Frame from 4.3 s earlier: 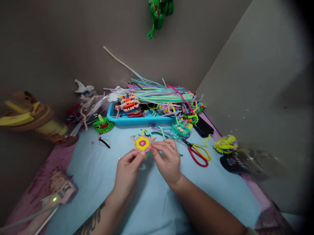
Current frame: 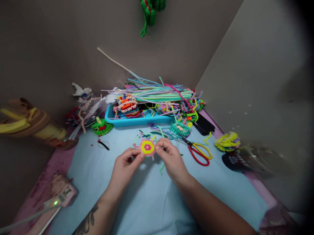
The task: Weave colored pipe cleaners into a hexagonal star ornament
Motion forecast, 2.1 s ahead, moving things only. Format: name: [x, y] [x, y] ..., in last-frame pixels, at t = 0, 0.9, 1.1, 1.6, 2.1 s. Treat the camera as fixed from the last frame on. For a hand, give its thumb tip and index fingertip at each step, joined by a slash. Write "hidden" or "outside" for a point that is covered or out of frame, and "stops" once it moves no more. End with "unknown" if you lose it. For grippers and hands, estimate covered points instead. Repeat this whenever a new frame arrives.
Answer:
yellow and pink hexagonal pipe cleaner ornament: [148, 148] [154, 139] [153, 140] [145, 145] [145, 148]
left hand: [144, 154]/[144, 155] [141, 153]/[141, 156] [146, 155]/[148, 153] [144, 153]/[146, 154] [146, 158]/[145, 162]
right hand: [156, 146]/[157, 151] [160, 142]/[161, 146] [159, 143]/[160, 146] [150, 151]/[152, 153] [148, 156]/[150, 155]

